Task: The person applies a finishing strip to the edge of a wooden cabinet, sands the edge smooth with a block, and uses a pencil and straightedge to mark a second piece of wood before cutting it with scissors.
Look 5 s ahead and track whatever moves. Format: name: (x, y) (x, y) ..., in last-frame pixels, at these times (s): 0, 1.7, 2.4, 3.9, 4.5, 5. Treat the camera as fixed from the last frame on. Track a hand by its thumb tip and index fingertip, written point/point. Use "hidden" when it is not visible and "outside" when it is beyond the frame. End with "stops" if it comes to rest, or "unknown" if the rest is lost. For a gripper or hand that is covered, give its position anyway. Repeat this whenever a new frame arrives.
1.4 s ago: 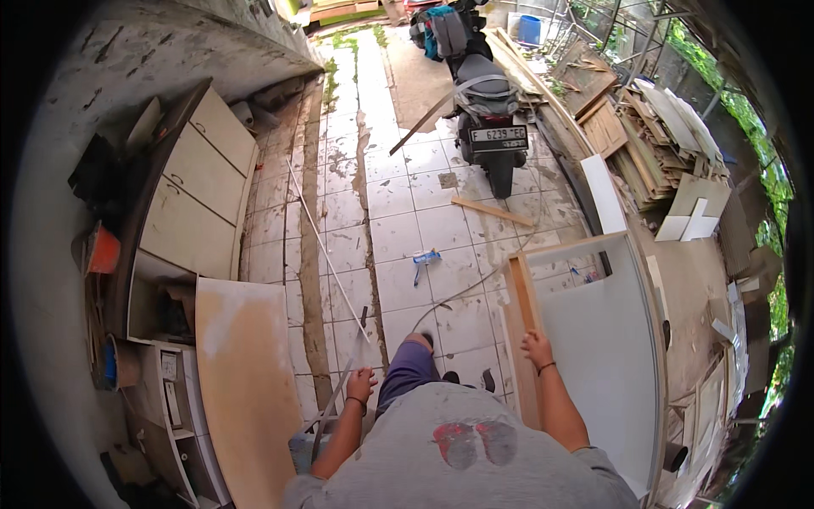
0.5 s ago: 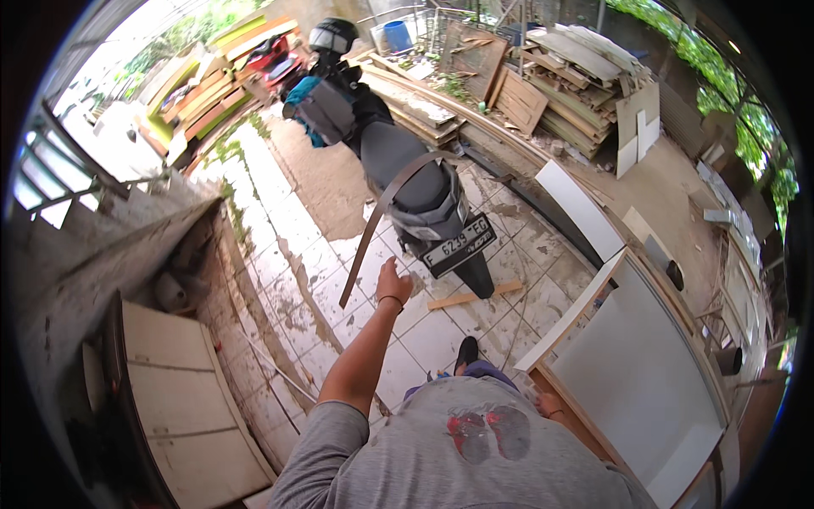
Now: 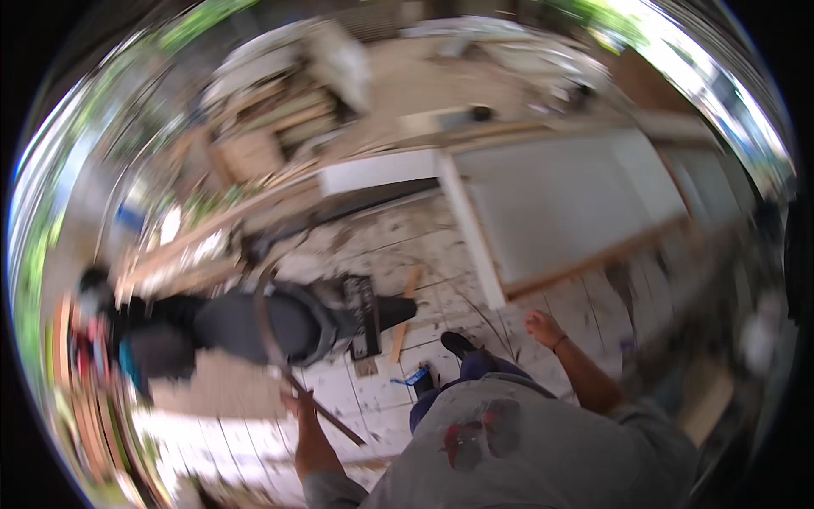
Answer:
long beige edge finishing strip: (265, 324) (519, 170) (643, 333) (677, 297) (696, 265) (694, 225)
right hand: (525, 325)/(524, 321) (610, 373)/(588, 346) (697, 377)/(697, 370) (716, 294)/(716, 290) (729, 255)/(730, 253) (720, 219)/(718, 216)

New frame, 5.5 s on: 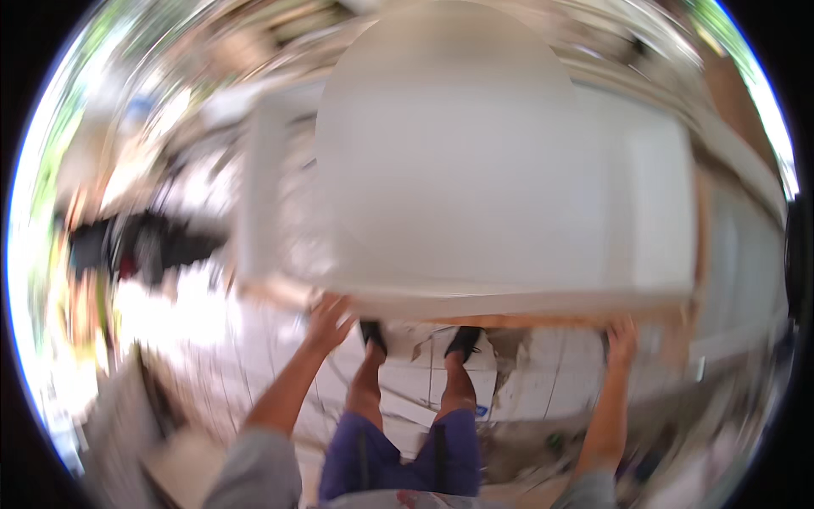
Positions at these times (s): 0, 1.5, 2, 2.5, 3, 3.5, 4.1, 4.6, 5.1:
long beige edge finishing strip: (471, 304) (451, 289) (500, 301) (401, 252) (398, 249) (381, 258) stops
left hand: (362, 312)/(359, 291) (325, 289)/(319, 264) (325, 282)/(319, 258) (335, 283)/(327, 260) (338, 282)/(332, 260) (337, 281)/(332, 261) (339, 286)/(331, 267) (334, 285)/(328, 270) (333, 285)/(329, 269)
right hand: (624, 325)/(629, 318) (503, 303)/(502, 279) (570, 310)/(561, 289) (611, 300)/(611, 281) (588, 284)/(584, 268) (528, 301)/(531, 268) (473, 289)/(473, 262) stops

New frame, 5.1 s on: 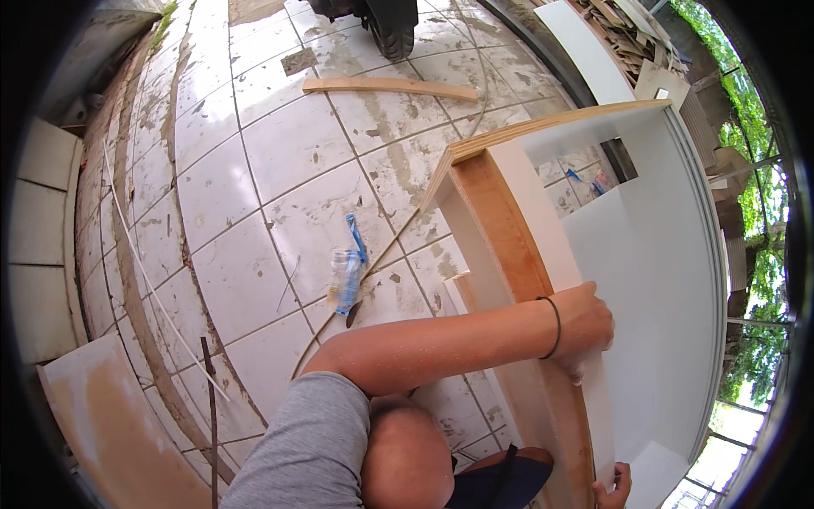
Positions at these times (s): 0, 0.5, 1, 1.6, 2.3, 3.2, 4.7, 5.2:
long beige edge finishing strip: (595, 384) (598, 382) (596, 389) (581, 393) (584, 347) (583, 340) (579, 341) (576, 395)
left hand: (569, 379)/(579, 349) (572, 378)/(581, 350) (571, 381)/(580, 351) (564, 370)/(582, 343) (552, 324)/(563, 287) (551, 310)/(564, 272) (549, 312)/(563, 269) (517, 281)/(541, 241)
right hand: (592, 482)/(612, 464) (592, 482)/(614, 464) (590, 485)/(611, 469) (582, 486)/(608, 465) (587, 487)/(608, 468) (590, 484)/(608, 469) (585, 488)/(605, 473) (575, 480)/(600, 460)

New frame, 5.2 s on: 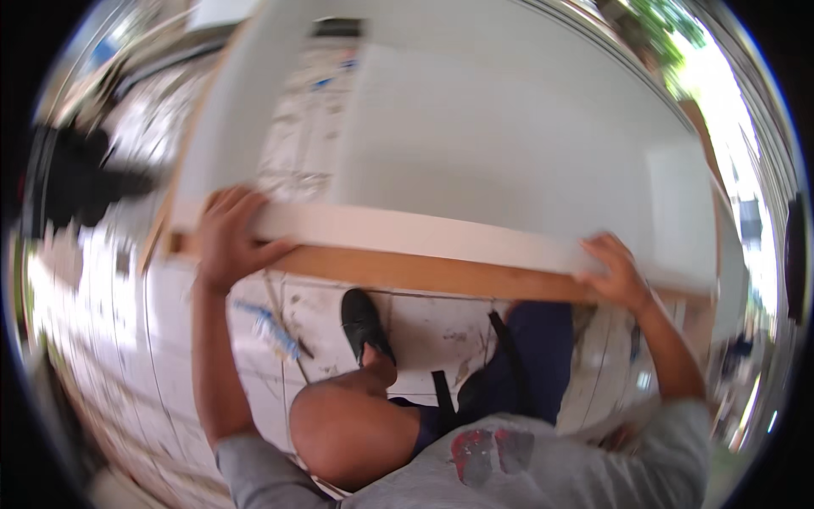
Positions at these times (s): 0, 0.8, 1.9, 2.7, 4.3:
long beige edge finishing strip: (452, 238) (528, 250) (578, 238) (572, 249) (620, 214)
left hand: (284, 242)/(263, 201) (266, 241)/(249, 203) (505, 259)/(502, 228) (501, 261)/(499, 229) (485, 232)/(506, 174)
right hand: (582, 278)/(583, 240) (584, 281)/(586, 253) (511, 264)/(508, 243) (598, 265)/(599, 238) (639, 253)/(648, 232)

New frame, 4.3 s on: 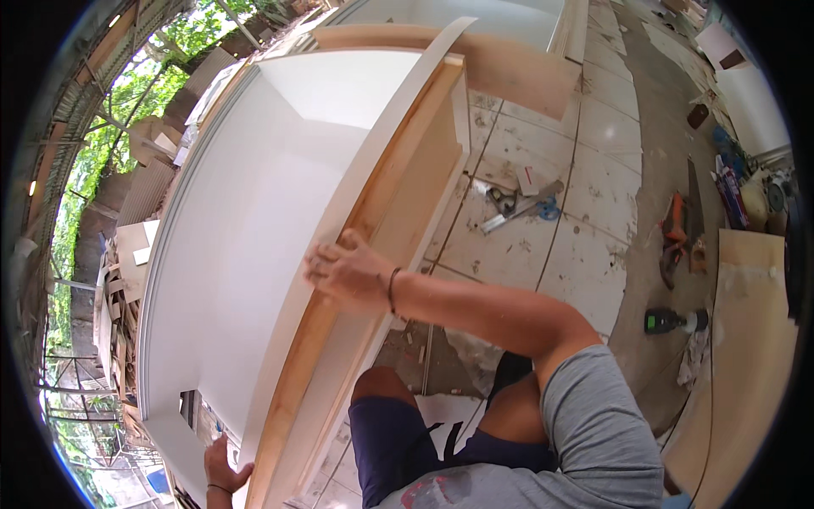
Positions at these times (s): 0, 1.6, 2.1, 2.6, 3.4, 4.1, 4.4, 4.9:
long beige edge finishing strip: (303, 286) (386, 140) (429, 73) (434, 65) stops
left hand: (251, 466)/(225, 439) (394, 152)/(367, 152) (449, 76)/(415, 72) (445, 66)/(424, 66) stops

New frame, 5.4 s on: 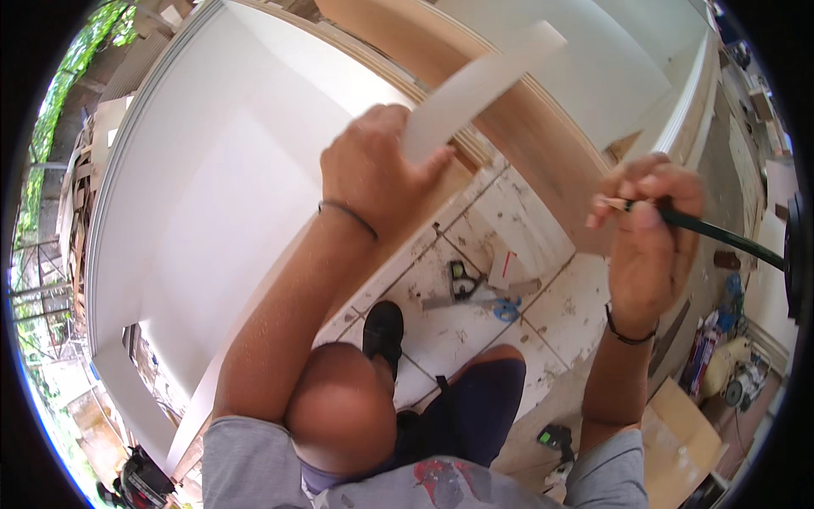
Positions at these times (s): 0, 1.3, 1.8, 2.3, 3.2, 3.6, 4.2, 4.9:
long beige edge finishing strip: (426, 131) (287, 313) (408, 339) (616, 354) outside outside outside outside
dark green pencil: (702, 228) hidden (485, 293) (518, 340) outside outside hidden hidden
left hand: (445, 153)/(410, 133) (460, 151)/(399, 85) unknown
right hand: (642, 212)/(646, 188) (736, 417)/(741, 408) (485, 304)/(487, 298) (485, 296)/(486, 293) outside outside unknown

